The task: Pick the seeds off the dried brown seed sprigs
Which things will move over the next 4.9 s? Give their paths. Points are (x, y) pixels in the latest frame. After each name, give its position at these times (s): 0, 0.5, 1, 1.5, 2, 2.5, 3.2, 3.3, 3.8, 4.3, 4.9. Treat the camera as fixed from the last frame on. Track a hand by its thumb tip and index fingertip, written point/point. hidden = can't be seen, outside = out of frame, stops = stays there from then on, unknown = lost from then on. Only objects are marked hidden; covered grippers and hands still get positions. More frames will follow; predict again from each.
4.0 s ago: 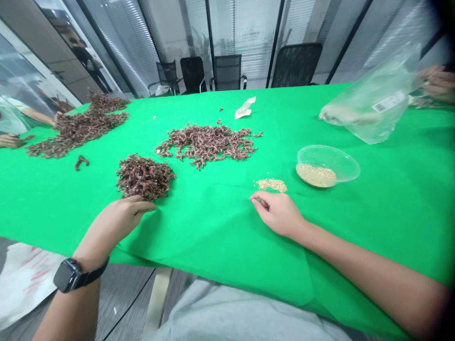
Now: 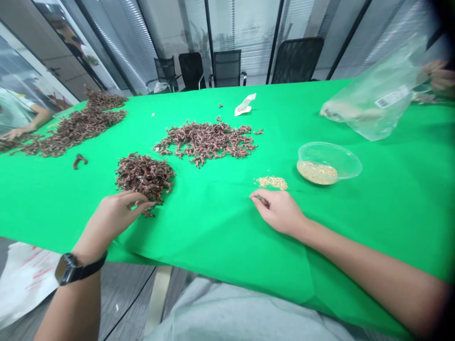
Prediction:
dried brown seed sprig: (149, 213) (149, 213) (140, 216) (123, 190) hidden hidden hidden hidden hidden hidden hidden
left hand: (152, 204)/(149, 205) (145, 216)/(144, 211) (135, 216)/(137, 215) (124, 191)/(121, 190) (127, 190)/(124, 189) (132, 189)/(128, 186) (134, 189)/(130, 189) (133, 190)/(130, 188) (148, 194)/(146, 200) (169, 195)/(166, 195) (169, 193)/(166, 196)

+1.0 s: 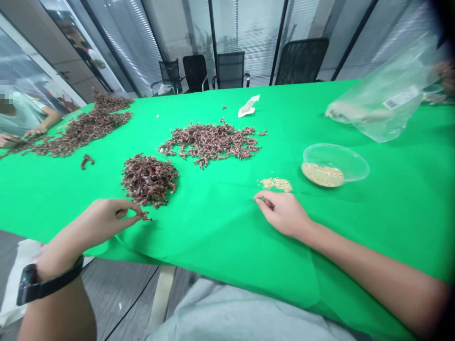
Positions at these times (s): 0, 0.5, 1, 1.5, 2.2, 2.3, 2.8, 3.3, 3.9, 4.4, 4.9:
dried brown seed sprig: (144, 216) (128, 190) hidden hidden hidden hidden hidden hidden hidden hidden hidden
dried brown seed sprig: hidden hidden hidden hidden hidden hidden hidden (173, 189) (174, 187) (176, 188) (151, 180)
left hand: (140, 216)/(141, 215) (129, 192)/(126, 190) (132, 190)/(129, 189) (137, 189)/(133, 187) (138, 190)/(135, 189) (138, 190)/(135, 189) (152, 194)/(151, 200) (173, 196)/(170, 195) (173, 194)/(170, 197) (174, 196)/(171, 195) (149, 190)/(146, 188)

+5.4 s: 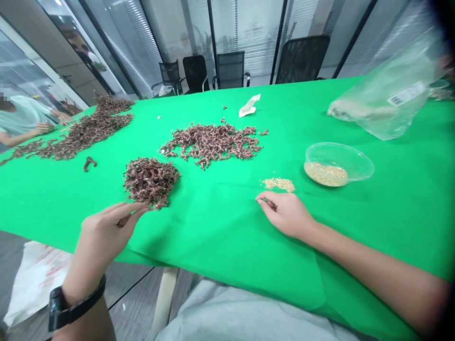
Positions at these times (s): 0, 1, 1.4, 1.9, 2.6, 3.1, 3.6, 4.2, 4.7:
left hand: (144, 210)/(146, 209) (133, 181)/(133, 179) (137, 179)/(138, 177) (133, 183)/(130, 173) (140, 200)/(141, 192) (145, 207)/(141, 201) (150, 205)/(146, 202) stops

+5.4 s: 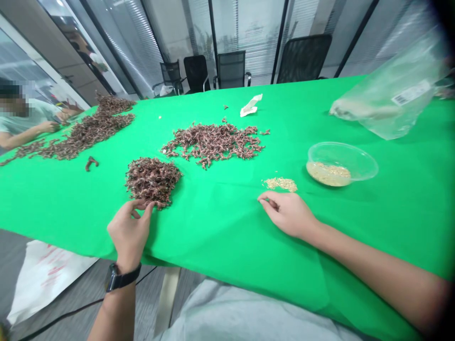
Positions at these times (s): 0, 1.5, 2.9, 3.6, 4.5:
left hand: (153, 203)/(146, 203) (148, 203)/(138, 192) (145, 203)/(141, 195) (155, 203)/(142, 194) (141, 150)/(140, 142)

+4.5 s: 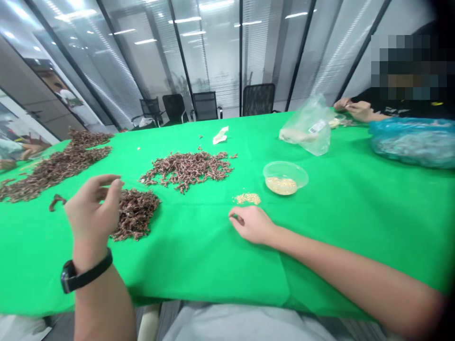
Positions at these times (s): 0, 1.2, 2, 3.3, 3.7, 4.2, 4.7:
dried brown seed sprig: (238, 219) (241, 197) (247, 196) (240, 198) (239, 198) (250, 195) (235, 196)
left hand: (121, 185)/(120, 178) (228, 190)/(222, 190) (237, 200)/(235, 200) (236, 202)/(241, 199) (238, 199)/(238, 199) (223, 188)/(228, 192) (227, 187)/(224, 191)
right hand: (233, 220)/(230, 220) (243, 199)/(243, 202) (249, 194)/(246, 199) (239, 197)/(240, 202) (238, 197)/(238, 200) (241, 194)/(242, 198) (239, 198)/(239, 201)

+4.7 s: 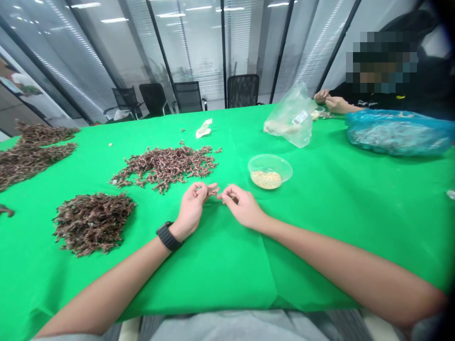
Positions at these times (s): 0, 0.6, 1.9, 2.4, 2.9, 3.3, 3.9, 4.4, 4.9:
dried brown seed sprig: (219, 194) (222, 193) (227, 182) stops
left hand: (210, 186)/(207, 190) (219, 194)/(217, 191) (221, 183)/(217, 180) (224, 187)/(222, 187) (225, 188)/(224, 189) (226, 188)/(224, 189) (224, 191)/(225, 193) (224, 191)/(226, 191) (222, 186)/(228, 185)
right hand: (223, 197)/(223, 199) (228, 189)/(229, 191) (229, 178)/(227, 181) (227, 182)/(226, 184) (228, 181)/(227, 184) (227, 181)/(227, 184) (226, 184)/(226, 186) (226, 182)/(227, 187) (227, 182)/(224, 174)

